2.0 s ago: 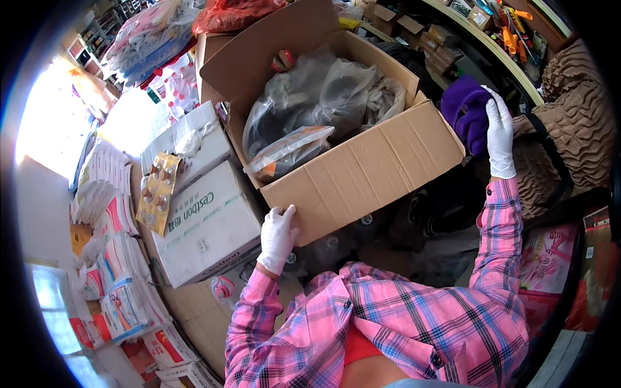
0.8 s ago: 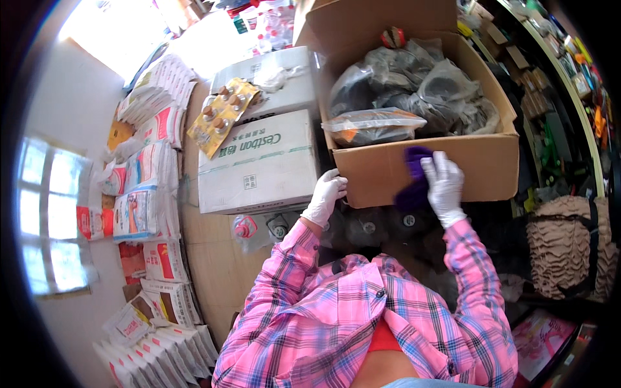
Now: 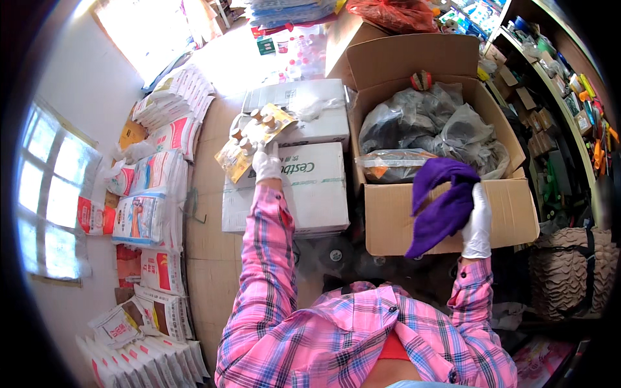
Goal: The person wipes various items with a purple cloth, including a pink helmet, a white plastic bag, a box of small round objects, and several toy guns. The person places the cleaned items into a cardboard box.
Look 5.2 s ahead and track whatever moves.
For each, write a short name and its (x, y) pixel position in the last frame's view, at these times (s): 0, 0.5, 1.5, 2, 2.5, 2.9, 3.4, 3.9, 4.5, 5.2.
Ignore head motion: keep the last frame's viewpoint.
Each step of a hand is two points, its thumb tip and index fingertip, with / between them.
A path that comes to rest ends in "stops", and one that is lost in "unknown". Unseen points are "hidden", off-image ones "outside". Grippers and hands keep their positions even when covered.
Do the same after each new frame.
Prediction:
purple cloth: (441, 204) (293, 201) (291, 205) (296, 242) (304, 239) (290, 217) (262, 203) (272, 186) (241, 186) (257, 214)
yellow blister card of round knobs: (254, 139) (267, 214) (266, 209) (281, 204) (289, 202) (281, 202) (273, 196) (293, 214) (295, 192) (314, 200)
left hand: (260, 143)/(259, 138) (272, 235)/(270, 227) (277, 228)/(284, 220) (297, 222)/(303, 216) (313, 222)/(317, 210) (322, 220)/(320, 213) (311, 226)/(322, 222) (290, 223)/(280, 198) (291, 229)/(285, 209) (298, 177)/(293, 166)
right hand: (479, 182)/(462, 180) (313, 178)/(311, 162) (326, 172)/(324, 164) (323, 239)/(323, 235) (303, 208)/(305, 198) (301, 183)/(304, 177) (313, 158)/(315, 154) (304, 175)/(311, 160) (272, 199)/(276, 195) (263, 224)/(268, 225)

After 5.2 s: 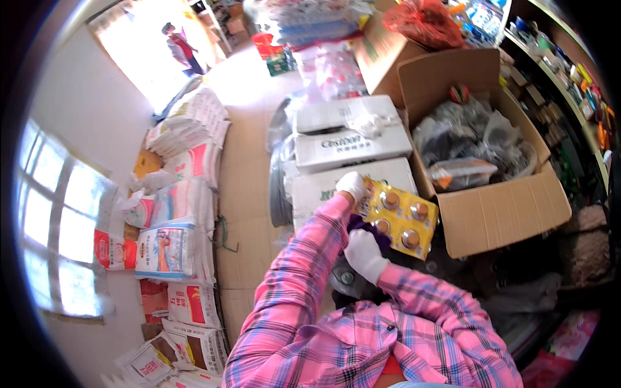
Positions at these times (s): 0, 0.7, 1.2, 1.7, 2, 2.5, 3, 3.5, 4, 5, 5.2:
purple cloth: (367, 233) (409, 207) (377, 211) (401, 191) (401, 191) (399, 201) (384, 183) (408, 219) (368, 206) (385, 236) (390, 240)
yellow blister card of round knobs: (396, 215) (336, 217) (318, 226) (301, 231) (309, 230) (329, 223) (333, 216) (331, 212) (326, 216) (348, 210) (348, 215)
left hand: (368, 195)/(361, 185) (298, 207)/(294, 206) (279, 219)/(276, 219) (262, 226)/(259, 223) (262, 227)/(260, 226) (284, 234)/(265, 223) (370, 225)/(367, 203) (367, 225)/(366, 204) (345, 223)/(345, 219) (362, 219)/(362, 210) (346, 225)/(343, 209)
right hand: (346, 244)/(350, 245) (422, 197)/(415, 177) (386, 198)/(381, 189) (345, 190)/(332, 178) (347, 199)/(341, 196) (390, 187)/(395, 168) (384, 180)/(373, 166) (412, 216)/(404, 213) (362, 223)/(365, 213) (376, 250)/(371, 240) (395, 218)/(390, 206)

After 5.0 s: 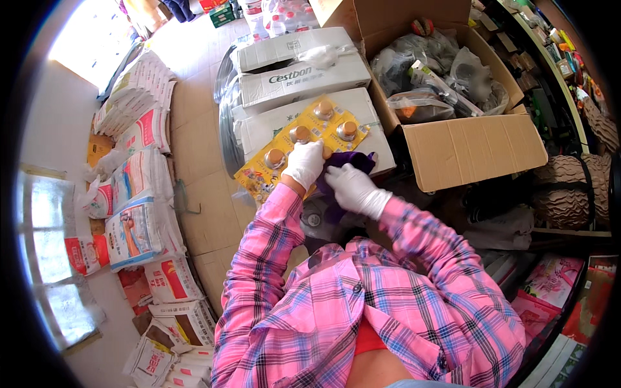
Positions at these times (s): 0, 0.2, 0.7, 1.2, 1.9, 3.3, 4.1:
purple cloth: (347, 173) (354, 176) (335, 165) (323, 136) (294, 155) (331, 139) (339, 119)
yellow blister card of round knobs: (303, 148) (303, 154) (301, 150) (301, 148) (293, 166) (301, 154) (313, 146)
left hand: (319, 157)/(318, 147) (302, 166)/(296, 148) (301, 188)/(292, 168) (309, 182)/(304, 165) (287, 186)/(281, 171) (271, 166)/(275, 157) (284, 172)/(287, 161)
right hand: (339, 189)/(331, 178) (356, 152)/(349, 139) (346, 194)/(334, 183) (306, 128)/(305, 120) (288, 129)/(282, 123) (332, 158)/(330, 142) (347, 95)/(348, 89)

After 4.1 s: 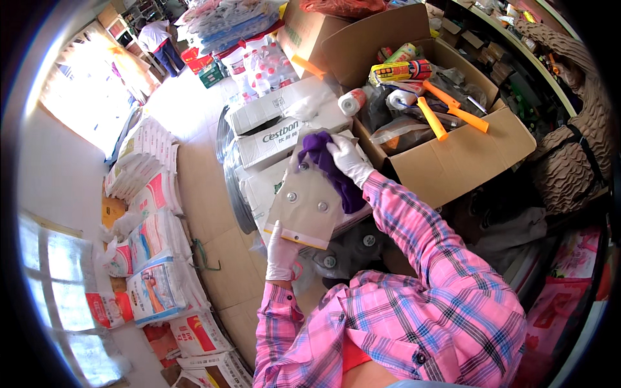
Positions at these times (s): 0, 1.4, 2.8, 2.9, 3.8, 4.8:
purple cloth: (328, 165) (347, 163) (356, 205) (366, 215) (392, 182) (392, 182)
yellow blister card of round knobs: (310, 194) (199, 206) (290, 187) (295, 185) (314, 195) (394, 181)
left hand: (288, 222)/(290, 212) (206, 258)/(197, 250) (269, 225)/(252, 213) (269, 222)/(258, 212) (296, 243)/(291, 230) (313, 227)/(298, 214)
right hand: (331, 141)/(331, 134) (376, 174)/(369, 162) (325, 227)/(322, 218) (329, 208)/(328, 195) (324, 205)/(315, 202) (403, 197)/(401, 175)

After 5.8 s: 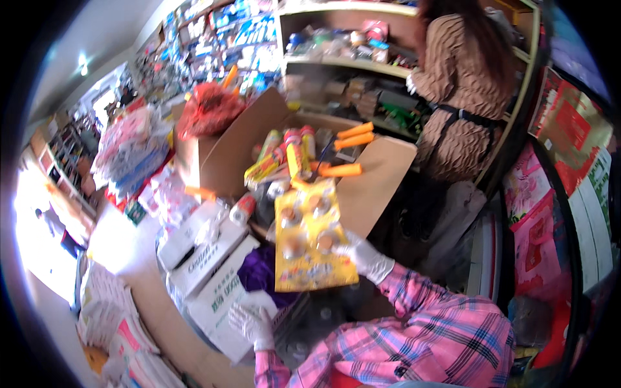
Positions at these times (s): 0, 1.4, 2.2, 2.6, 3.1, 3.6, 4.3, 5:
yellow blister card of round knobs: (310, 236) (326, 219) (326, 207) (338, 171) (352, 135) (348, 78) stops
right hand: (332, 249)/(326, 229) (347, 230)/(343, 213) (345, 220)/(341, 206) (356, 186)/(354, 169) (367, 146)/(367, 132) (382, 102)/(372, 109) (380, 157)/(368, 160) (375, 170)/(362, 172)

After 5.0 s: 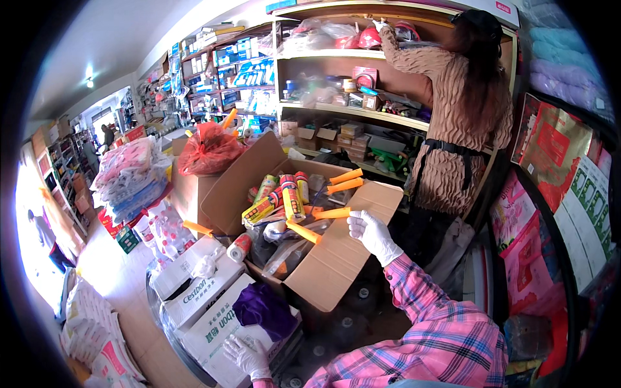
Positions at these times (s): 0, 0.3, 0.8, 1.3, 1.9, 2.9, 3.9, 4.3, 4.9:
purple cloth: (264, 309) (264, 309) (264, 309) (264, 309) (264, 309) (262, 321) (256, 313) (260, 289) (251, 293)
red-wrapped paint roller with orange handle: (240, 247) (240, 247) (240, 247) (240, 247) (240, 247) (240, 247) (238, 240) (223, 273) (277, 319)
left hand: (257, 343)/(232, 338) (258, 343)/(231, 337) (257, 344)/(231, 338) (256, 342)/(231, 337) (259, 340)/(233, 334) (258, 344)/(233, 337) (236, 249)/(228, 244) (234, 299)/(217, 283) (285, 337)/(266, 319)
right hand: (364, 211)/(352, 214) (361, 213)/(350, 217) (354, 220)/(343, 223) (329, 239)/(321, 244) (309, 213)/(314, 204) (262, 326)/(256, 318) (258, 326)/(249, 309) (265, 279)/(254, 281) (250, 290)/(249, 272)

